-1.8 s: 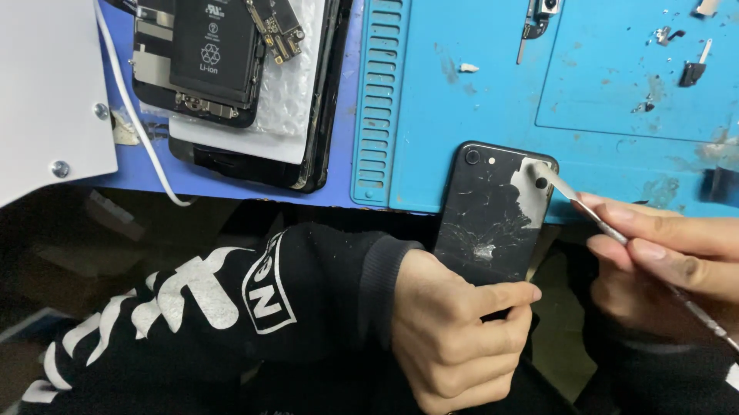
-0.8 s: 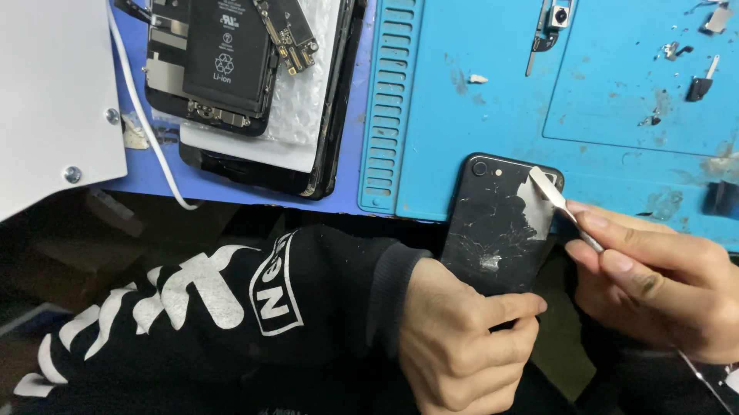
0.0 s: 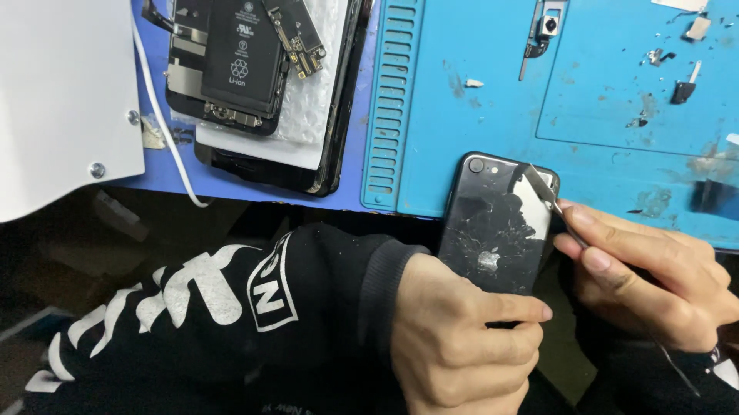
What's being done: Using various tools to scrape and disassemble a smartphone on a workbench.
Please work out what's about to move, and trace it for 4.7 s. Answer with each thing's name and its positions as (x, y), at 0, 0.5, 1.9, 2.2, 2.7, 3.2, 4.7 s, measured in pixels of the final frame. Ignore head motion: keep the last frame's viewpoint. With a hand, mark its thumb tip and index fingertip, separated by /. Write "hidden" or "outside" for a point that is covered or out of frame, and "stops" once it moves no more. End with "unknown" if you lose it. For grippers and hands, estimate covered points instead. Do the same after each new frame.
thin metal pry spatula: (612, 278) (626, 276) (614, 291) (620, 280) (606, 279) (598, 281) (598, 293)
left hand: (492, 394)/(512, 358) (494, 385)/(503, 359) (484, 385)/(492, 352) (488, 382)/(491, 351) (485, 380)/(491, 349) stops
right hand: (569, 241)/(595, 241) (572, 233)/(609, 234) (560, 264)/(598, 261) (575, 261)/(605, 252) (557, 244)/(593, 247) (547, 240)/(591, 254) (538, 250)/(585, 257)

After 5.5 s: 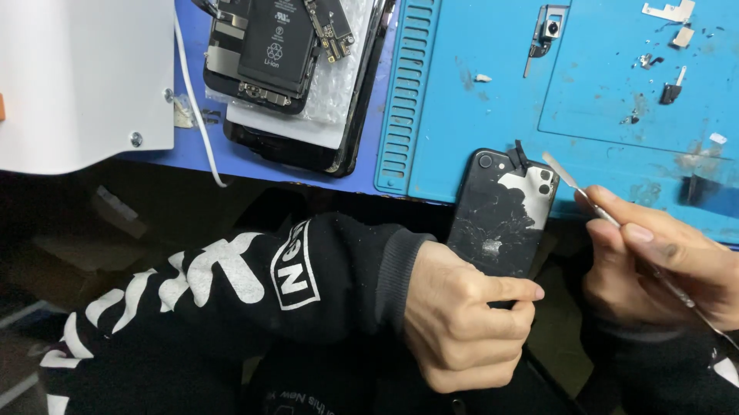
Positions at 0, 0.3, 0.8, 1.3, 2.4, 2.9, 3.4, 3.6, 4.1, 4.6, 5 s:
black smartphone with cracked back glass: (492, 246) (487, 248) (492, 249) (500, 249) (541, 254) (538, 241) (536, 256) (536, 255) (532, 260) (532, 268) (537, 270)
thin metal pry spatula: (647, 259) (639, 231) (620, 165) (732, 299) hidden hidden hidden outside (680, 241) (662, 273) (667, 265)
left hand: (492, 363)/(498, 333) (478, 358)/(490, 326) (473, 351)/(489, 317) (513, 361)/(519, 332) (570, 339)/(565, 321) (571, 340)/(583, 318) (554, 365)/(559, 338) (560, 374)/(556, 339) (541, 380)/(545, 340) (540, 393)/(548, 348) (549, 388)/(556, 350)
right hand: (608, 216)/(619, 198) (669, 212)/(652, 195) (535, 159)/(555, 138) (717, 298)/(704, 281) outside (711, 361)/(691, 349) unknown

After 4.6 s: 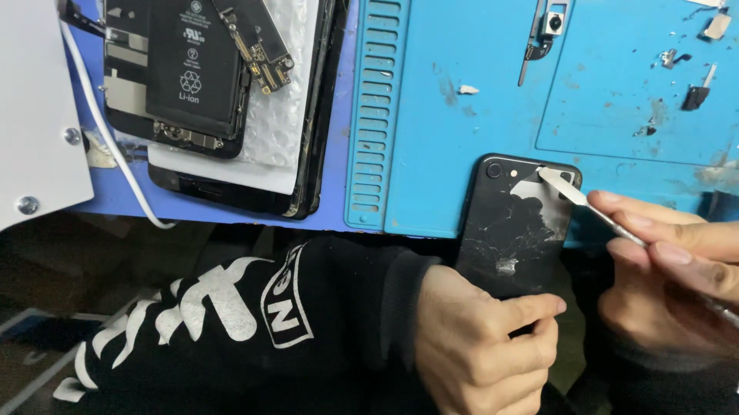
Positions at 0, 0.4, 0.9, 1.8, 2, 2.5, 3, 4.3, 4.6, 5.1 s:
black smartphone with cracked back glass: (507, 265) (510, 270) (515, 278) (515, 283) (518, 287) (520, 289) (515, 269) (516, 286) (511, 288) (509, 288)
thin metal pry spatula: (656, 254) (661, 246) (675, 240) (682, 234) (686, 238) (667, 238) (663, 234) (664, 244) (676, 237) (678, 232)
left hand: (512, 403)/(521, 354) (519, 402)/(528, 360) (512, 410)/(558, 386) outside/(554, 402) outside/(553, 405) (501, 355)/(557, 351) (496, 237)/(517, 216) (487, 249)/(514, 223) (479, 240)/(507, 226) (480, 236)/(501, 229)
right hand: (675, 245)/(627, 224) (662, 239)/(621, 218) (644, 212)/(633, 205) (660, 209)/(642, 193) (655, 214)/(636, 212) (641, 200)/(619, 217) (630, 215)/(600, 197) (640, 222)/(618, 208) (652, 220)/(634, 214) (674, 227)/(659, 223)

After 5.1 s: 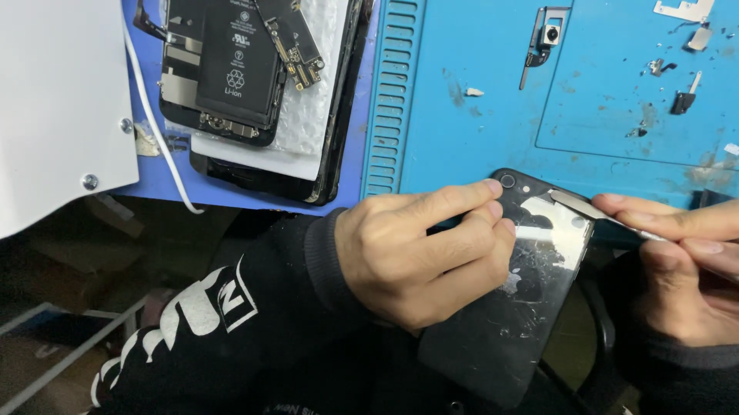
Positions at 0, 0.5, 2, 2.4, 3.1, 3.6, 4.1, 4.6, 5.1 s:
black smartphone with cracked back glass: (508, 282) (509, 281) (526, 275) (528, 273) (523, 273) (520, 273) (518, 283) (468, 166) (484, 154)
thin metal pry spatula: (670, 244) (667, 241) (656, 244) (655, 251) (651, 250) (647, 251) (666, 251) outside outside
left hand: (482, 235)/(501, 229) (484, 238)/(501, 227) (484, 235)/(520, 184) (482, 252)/(531, 176) (480, 245)/(524, 176) (480, 249)/(524, 178) (482, 227)/(510, 184) (499, 191)/(507, 153) (479, 129)/(508, 99)
right hand: (666, 239)/(653, 236) (647, 220)/(629, 221) (617, 226)/(618, 237) (618, 221)/(619, 226) (616, 217)/(618, 229) (610, 215)/(605, 223) (665, 222)/(618, 206) outside/(738, 211) outside/(720, 215)

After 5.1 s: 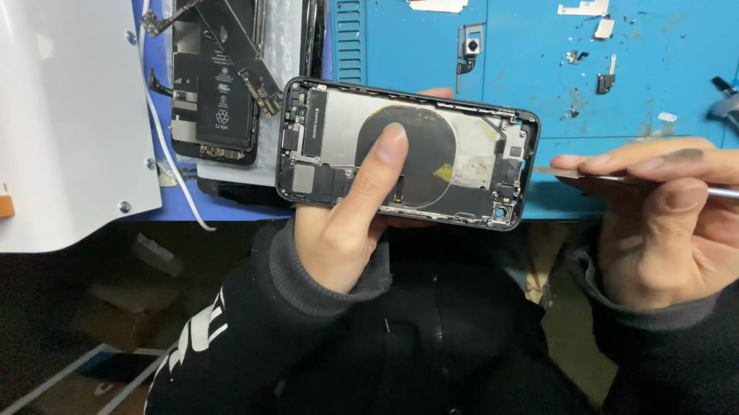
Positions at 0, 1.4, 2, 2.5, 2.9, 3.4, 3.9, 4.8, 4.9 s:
black smartphone with cracked back glass: (408, 154) (409, 151) (408, 153) (460, 244) (447, 238) (446, 234) (446, 237) (443, 251) (442, 251)
thin metal pry spatula: (664, 184) (650, 186) (652, 187) (653, 187) (635, 192) (603, 279) (595, 275) (547, 279) (547, 280)
left hand: (393, 136)/(424, 112) (395, 138)/(430, 116) (421, 158)/(435, 121) (449, 220)/(469, 190) (441, 237)/(456, 216) (427, 216)/(446, 212) (423, 214)/(443, 211) (425, 230)/(438, 226) (426, 230)/(434, 227)
right hand: (687, 184)/(646, 186) (665, 196)/(627, 190) unknown

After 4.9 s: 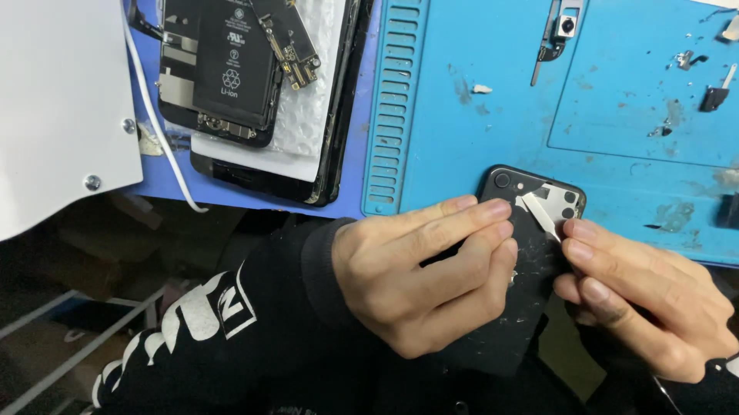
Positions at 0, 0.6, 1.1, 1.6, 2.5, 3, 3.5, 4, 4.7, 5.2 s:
black smartphone with cracked back glass: (508, 272) (506, 263) (504, 262) (506, 269) (503, 272) (500, 275) (500, 276) (497, 273) (490, 271) (490, 267)
thin metal pry spatula: (602, 303) (599, 301) (614, 295) (600, 311) (597, 308) (606, 301) (584, 306) (577, 304) (575, 294) (567, 293)
left hand: (489, 243)/(502, 241) (483, 245)/(499, 239) (480, 246)/(495, 240) (468, 249)/(473, 258) (473, 249)/(474, 258) (477, 248)/(468, 259) (478, 250)/(471, 258) (479, 249)/(476, 258) (487, 253)/(477, 252) (474, 251)/(480, 252)
right hand: (560, 285)/(589, 280) (561, 283)/(588, 272) (596, 272)/(581, 242) (562, 278)/(588, 285) (571, 285)/(587, 287) (589, 285)/(594, 267) (564, 266)/(569, 265) (556, 260)/(579, 281) (555, 256)/(569, 274) (553, 253)/(555, 248)

